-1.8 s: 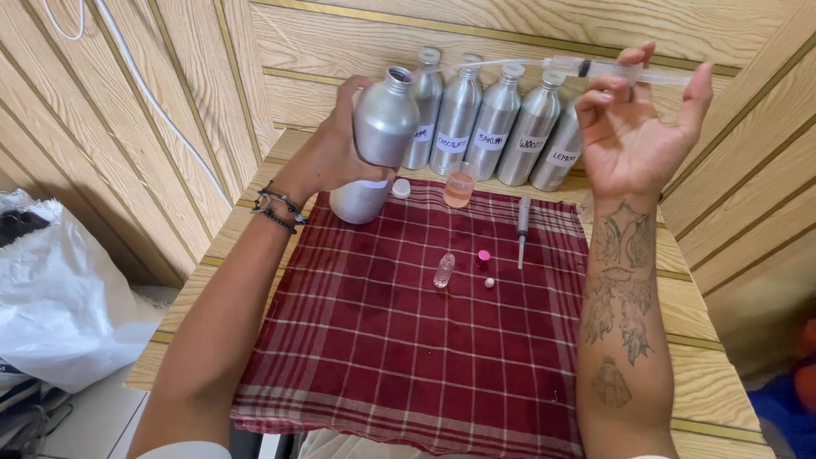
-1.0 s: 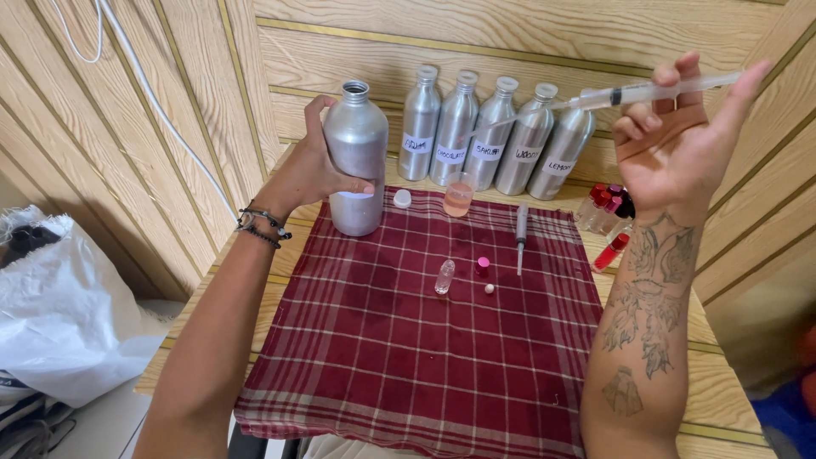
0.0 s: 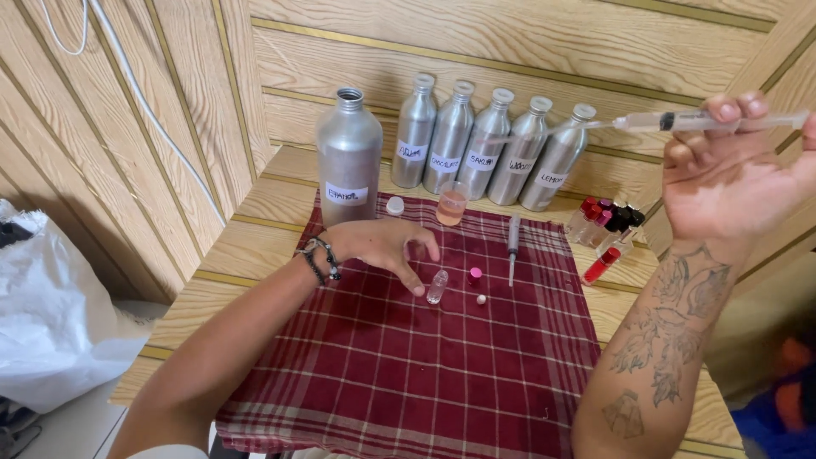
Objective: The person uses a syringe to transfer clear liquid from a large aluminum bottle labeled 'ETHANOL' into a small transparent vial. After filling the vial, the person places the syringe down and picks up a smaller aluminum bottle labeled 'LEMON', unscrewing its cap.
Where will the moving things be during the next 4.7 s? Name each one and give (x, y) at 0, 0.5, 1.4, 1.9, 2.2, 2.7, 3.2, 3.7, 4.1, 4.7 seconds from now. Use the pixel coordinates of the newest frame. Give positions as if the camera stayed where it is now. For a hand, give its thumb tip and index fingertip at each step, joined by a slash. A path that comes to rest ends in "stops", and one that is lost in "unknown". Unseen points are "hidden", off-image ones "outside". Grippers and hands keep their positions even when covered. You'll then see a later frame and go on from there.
large syringe with clear tube: (691, 121) (674, 120) (718, 105) (678, 106) (674, 106) (658, 115) (604, 120) (610, 132) (619, 152) (622, 154)
small transparent vial: (437, 287) (439, 286) (444, 223) (455, 225) (452, 223) (454, 226) (459, 235) (463, 246) stops
left hand: (421, 295)/(435, 265) (437, 300)/(439, 294) (442, 233)/(452, 231) (460, 237)/(459, 234) (457, 236)/(459, 231) (459, 240)/(461, 233) (465, 243)/(472, 234) (468, 255)/(463, 253) (468, 264)/(463, 262) (467, 264)/(465, 264)
right hand: (814, 117)/(753, 116) (726, 115)/(724, 98) (780, 93)/(747, 82) (735, 91)/(709, 85) (727, 93)/(704, 90) (710, 91)/(688, 92) (654, 90)/(629, 91) (685, 105)/(643, 98) (706, 109)/(660, 138) (701, 114)/(663, 129)

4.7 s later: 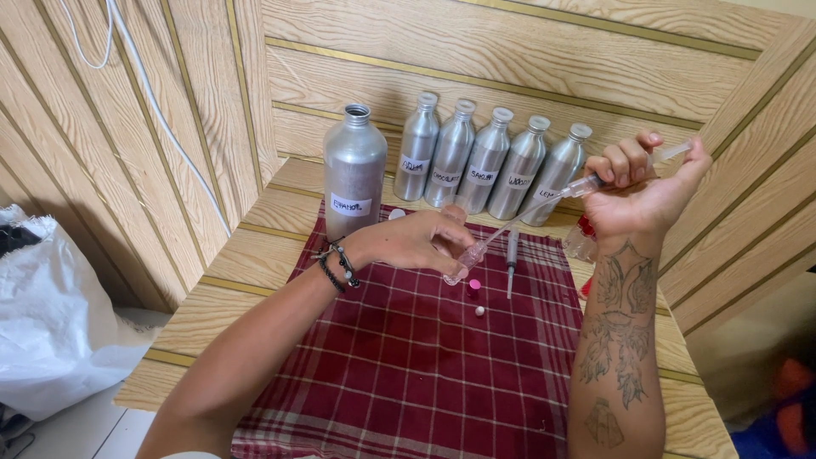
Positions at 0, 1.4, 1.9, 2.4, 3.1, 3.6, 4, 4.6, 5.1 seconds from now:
left hand: (467, 275)/(465, 275) (464, 278)/(464, 277) (464, 279)/(468, 277) (462, 279)/(468, 278) (460, 279)/(473, 284) (461, 280)/(465, 283) (463, 278)/(464, 286) (465, 277)/(475, 285) (476, 277)/(487, 273)
right hand: (690, 136)/(655, 149) (700, 138)/(671, 148) (691, 135)/(673, 146) (677, 140)/(671, 146) (682, 139)/(677, 138) (674, 141)/(673, 137) (673, 142)/(673, 137) (662, 140)/(668, 128) (657, 124)/(661, 118)

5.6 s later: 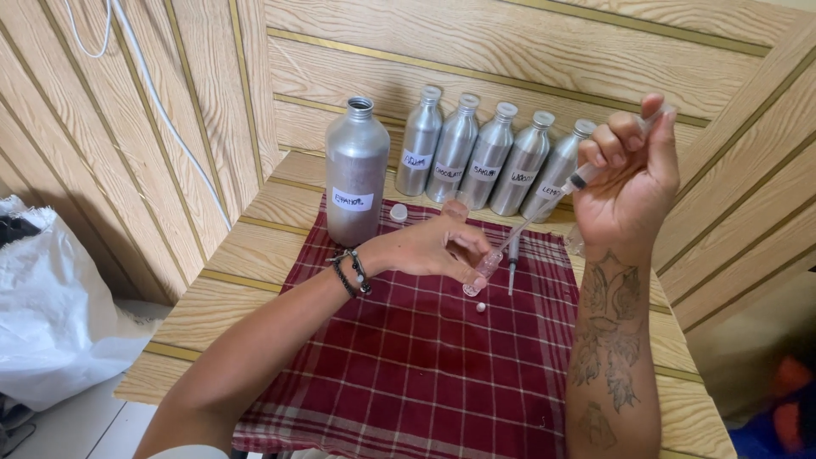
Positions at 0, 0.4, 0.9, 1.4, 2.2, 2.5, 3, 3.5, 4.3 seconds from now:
large syringe with clear tube: (609, 153) (610, 161) (604, 169) (604, 177) (599, 179) (598, 183) (603, 185) stops
small transparent vial: (482, 273) (483, 278) (484, 284) (484, 287) (484, 293) stops
left hand: (484, 287)/(484, 277) (485, 291)/(485, 284) (485, 300)/(493, 287) (485, 301)/(493, 294) (486, 308)/(487, 304) stops
right hand: (672, 117)/(652, 106) (684, 119)/(665, 97) (689, 118)/(641, 151) (708, 117)/(645, 162) (712, 118)/(643, 165) (715, 115)/(645, 172) (708, 122)/(652, 173) (686, 124)/(650, 170) (664, 130)/(647, 161)

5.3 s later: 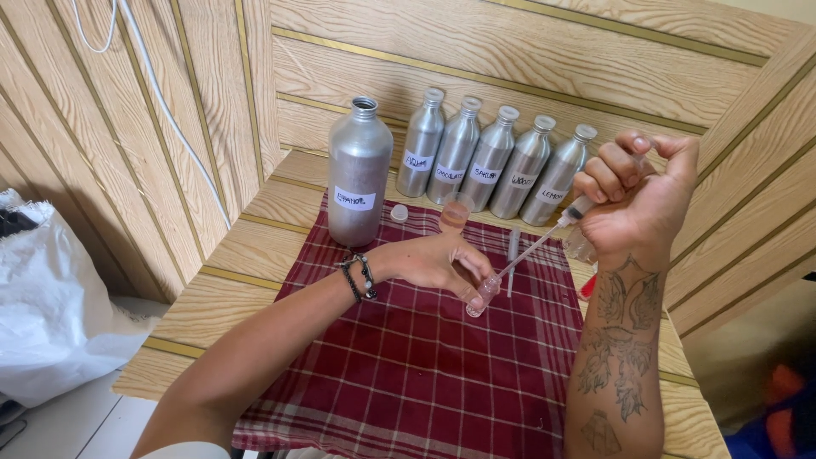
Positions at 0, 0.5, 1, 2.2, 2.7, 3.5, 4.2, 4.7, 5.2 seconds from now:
large syringe with clear tube: (603, 189) (600, 185) (596, 173) (600, 189) (603, 193) (606, 191) stops
right hand: (653, 142)/(645, 154) (651, 148)/(638, 151) (638, 127)/(626, 132) (716, 131)/(643, 181) (725, 129)/(655, 185) (685, 134)/(657, 177) (654, 137)/(652, 167) (684, 120)/(648, 146) (686, 116)/(647, 162)

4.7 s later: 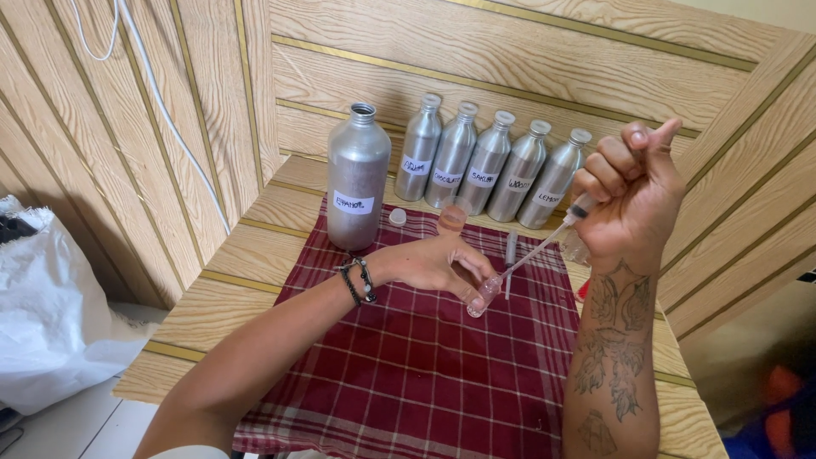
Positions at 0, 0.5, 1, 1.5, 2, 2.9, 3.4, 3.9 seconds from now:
large syringe with clear tube: (600, 187) (599, 188) (598, 188) (598, 190) (596, 190) (601, 190) (610, 193) (632, 191)
right hand: (674, 123)/(639, 148) (675, 118)/(639, 164) (666, 121)/(634, 155) (661, 122)/(642, 167) (688, 129)/(637, 166) (700, 134)/(645, 169) (723, 143)/(657, 182) (748, 143)/(687, 181)

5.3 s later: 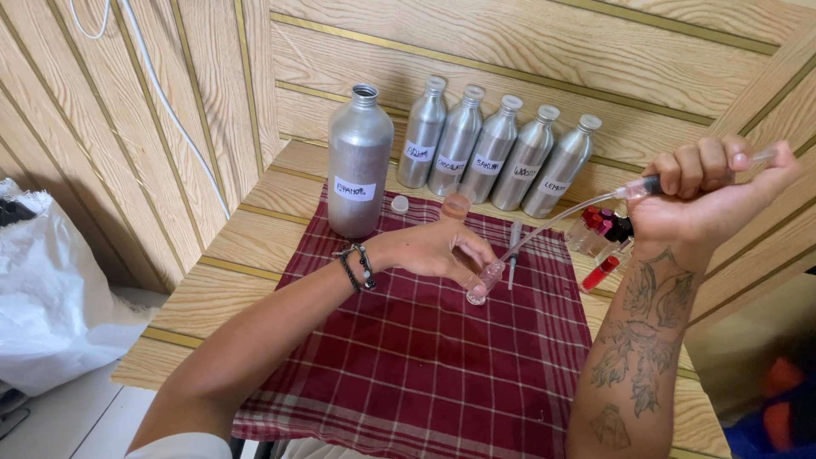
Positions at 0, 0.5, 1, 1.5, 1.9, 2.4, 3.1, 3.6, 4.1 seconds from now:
right hand: (779, 145)/(731, 173) (774, 144)/(728, 174) (760, 141)/(730, 151) (742, 142)/(729, 142) (731, 146)/(728, 139) (751, 142)/(739, 155) (758, 136)/(752, 133) (774, 140)/(762, 125) (776, 149)/(750, 117)

